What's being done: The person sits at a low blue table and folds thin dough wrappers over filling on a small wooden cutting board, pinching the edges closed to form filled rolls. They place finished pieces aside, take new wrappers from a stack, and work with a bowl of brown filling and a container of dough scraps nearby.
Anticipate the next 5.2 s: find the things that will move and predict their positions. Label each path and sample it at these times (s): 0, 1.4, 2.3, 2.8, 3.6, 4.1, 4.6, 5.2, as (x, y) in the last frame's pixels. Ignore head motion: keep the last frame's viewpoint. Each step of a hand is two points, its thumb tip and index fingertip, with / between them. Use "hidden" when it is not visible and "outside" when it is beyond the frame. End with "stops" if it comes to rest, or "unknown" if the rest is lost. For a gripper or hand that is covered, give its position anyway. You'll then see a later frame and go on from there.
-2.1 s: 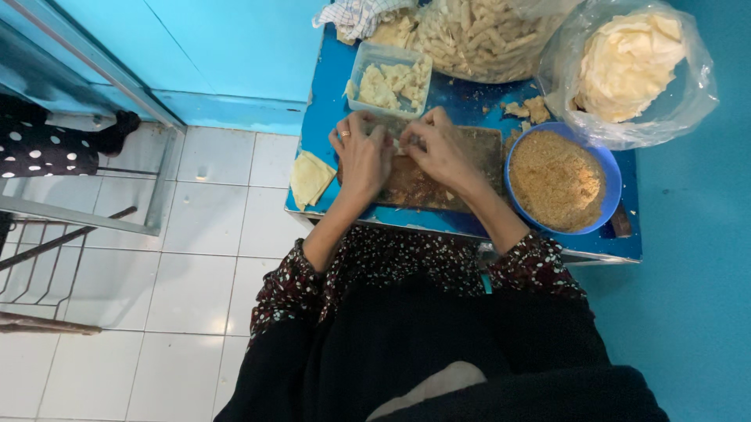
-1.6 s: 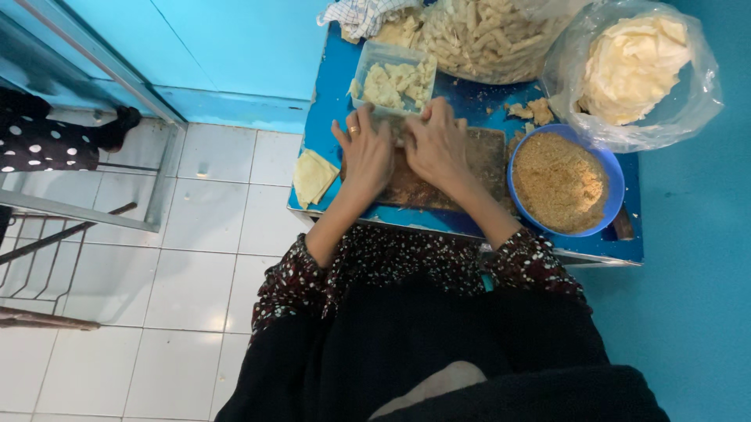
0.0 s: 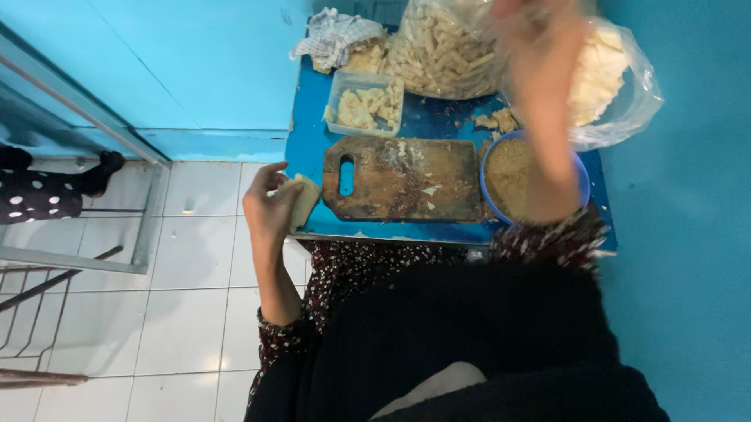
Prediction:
stack of pale dough wrappers: (302, 199) (402, 165) (388, 181) (401, 181) (387, 191) (390, 191) (334, 191) (367, 198)
thin triangular dough wrapper: hidden hidden hidden hidden hidden hidden (420, 159) (383, 176)
left hand: (299, 184)/(285, 160) (376, 186)/(386, 174) (373, 193)/(376, 170) (318, 184)/(305, 161) (364, 195)/(378, 192) (387, 201)/(387, 193) (324, 196)/(321, 191) (362, 202)/(364, 198)

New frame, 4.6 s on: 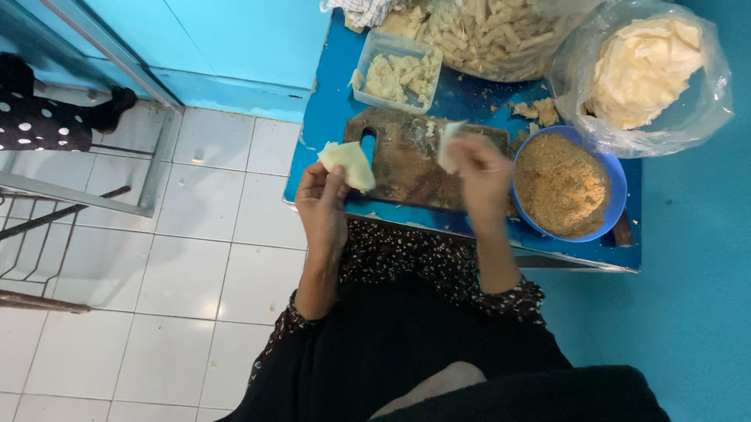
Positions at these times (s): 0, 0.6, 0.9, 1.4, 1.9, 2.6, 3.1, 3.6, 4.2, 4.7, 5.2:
stack of pale dough wrappers: (350, 164) (383, 175) (390, 177) (395, 185) (403, 184) (337, 172) (329, 170) stops
thin triangular dough wrapper: (449, 145) (408, 160) (408, 160) (408, 160) (408, 160) (408, 160) (408, 160) (408, 160) (408, 160) (408, 160) hidden
thin triangular dough wrapper: hidden hidden hidden hidden hidden hidden hidden hidden (427, 187) (458, 159) (409, 153)
thin triangular dough wrapper: hidden hidden hidden hidden hidden hidden hidden hidden (416, 189) (351, 167) (375, 176)
left hand: (339, 168)/(337, 162) (378, 180)/(380, 176) (390, 189)/(392, 182) (396, 194)/(384, 174) (401, 198)/(395, 182) (326, 170)/(314, 156) (368, 174)/(362, 161) (407, 183)/(407, 182) (405, 185)/(406, 181) (326, 166)/(335, 165) (351, 175)/(363, 175)
right hand: (450, 149)/(450, 145) (400, 191)/(404, 175) (408, 190)/(410, 183) (417, 192)/(416, 185) (415, 190)/(413, 186) (419, 175)/(424, 170) (439, 161)/(433, 158) (422, 189)/(426, 177) (436, 184)/(445, 172) (458, 157)/(470, 148) (424, 179)/(428, 154)

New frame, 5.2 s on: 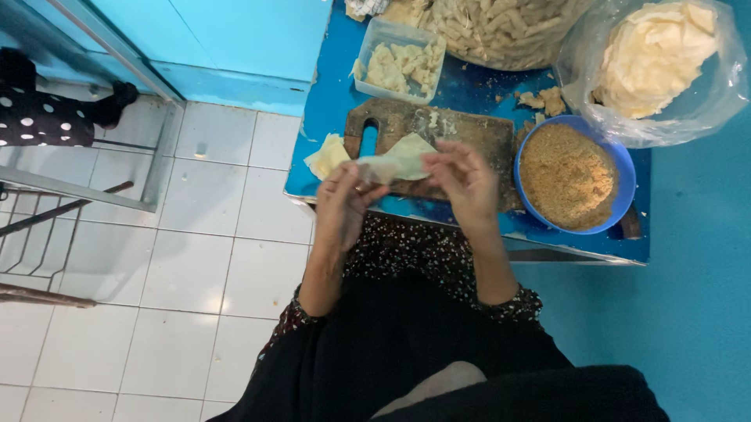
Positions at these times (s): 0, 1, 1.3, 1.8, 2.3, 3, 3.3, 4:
thin triangular dough wrapper: (378, 169) (414, 165) stops
left hand: (353, 168)/(365, 167) (402, 183)/(406, 165) (404, 186)/(409, 165) (404, 187)/(415, 164) (401, 187)/(414, 163) (396, 179)/(394, 163) (416, 185)/(413, 169) (417, 185)/(414, 170)
right hand: (427, 171)/(431, 146) (427, 153)/(430, 138) (426, 155)/(436, 150) (427, 157)/(436, 150) (429, 157)/(439, 153) (419, 184)/(428, 174) (461, 147)/(442, 122) (440, 160)/(406, 143)

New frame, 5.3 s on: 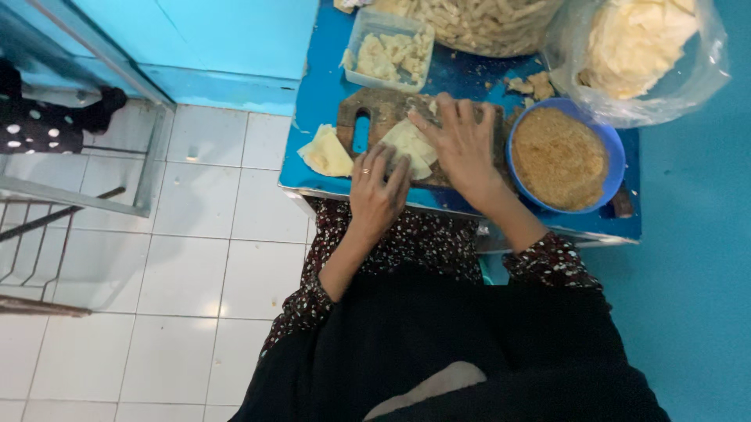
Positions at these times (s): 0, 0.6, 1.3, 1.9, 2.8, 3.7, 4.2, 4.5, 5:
left hand: (408, 173)/(406, 156) (382, 165)/(388, 144) (382, 167)/(375, 167) (399, 168)/(396, 163) (391, 177)/(393, 171) (396, 165)/(393, 162) (401, 168)/(394, 163) (401, 162)/(398, 152) (402, 161)/(400, 152)
right hand: (437, 134)/(411, 113) (522, 178)/(518, 138) (412, 166)/(415, 155) (435, 173)/(433, 164) (414, 188)/(412, 170) (412, 169)/(413, 161) (410, 163)/(413, 156) (409, 166)/(416, 159) (412, 161)/(419, 154)

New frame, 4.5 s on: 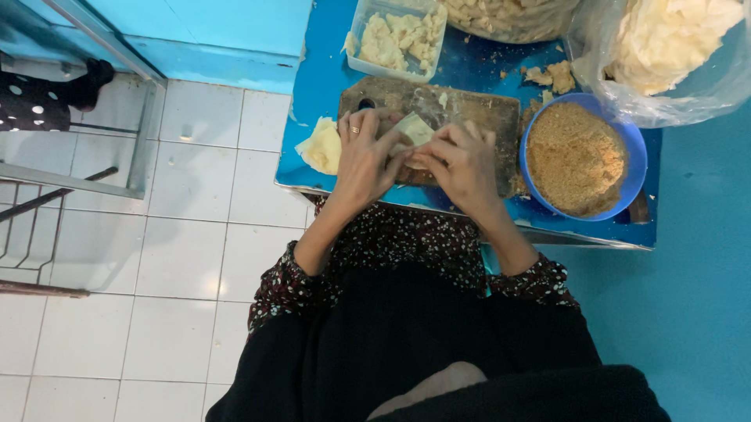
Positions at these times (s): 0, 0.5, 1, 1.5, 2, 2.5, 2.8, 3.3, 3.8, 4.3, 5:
thin triangular dough wrapper: (419, 150) (419, 150) (419, 150) (419, 150) (419, 150) (419, 150) (419, 150) (419, 150) (419, 138) (417, 138) (417, 131)
left hand: (405, 155)/(402, 145) (406, 155)/(404, 144) (409, 151)/(403, 122) (411, 156)/(399, 141) (410, 155)/(396, 132) (404, 147)/(394, 143) (387, 153)/(378, 144) (390, 151)/(383, 151) (407, 155)/(404, 152) (409, 155)/(408, 144) (408, 152)/(400, 148)
right hand: (414, 160)/(421, 153) (417, 154)/(425, 147) (420, 134)/(427, 128) (419, 143)/(422, 134) (536, 64)/(533, 57) unknown

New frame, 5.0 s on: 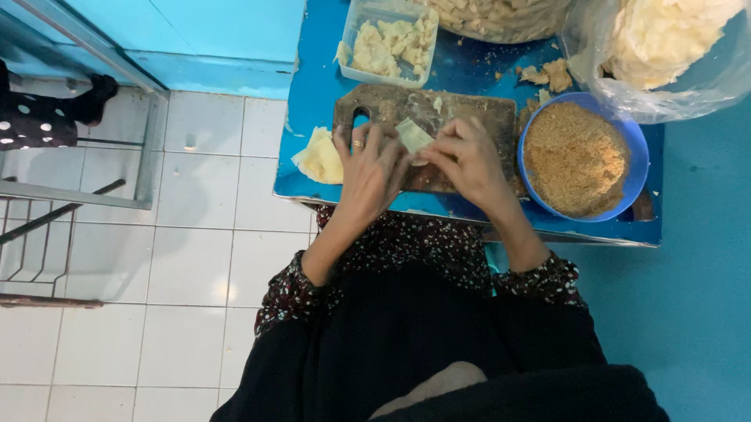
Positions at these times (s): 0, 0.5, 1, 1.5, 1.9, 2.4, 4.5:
left hand: (406, 157)/(398, 153) (414, 156)/(399, 152) (405, 160)/(399, 155) (404, 155)/(400, 147) (403, 142)/(396, 134) (398, 144)/(396, 133) (391, 140)/(385, 129)
right hand: (423, 158)/(427, 151) (421, 152)/(425, 148) (425, 160)/(425, 150) (424, 154)/(427, 147) (418, 141)/(425, 135) (415, 131)/(424, 125) (643, 23)/(655, 0)

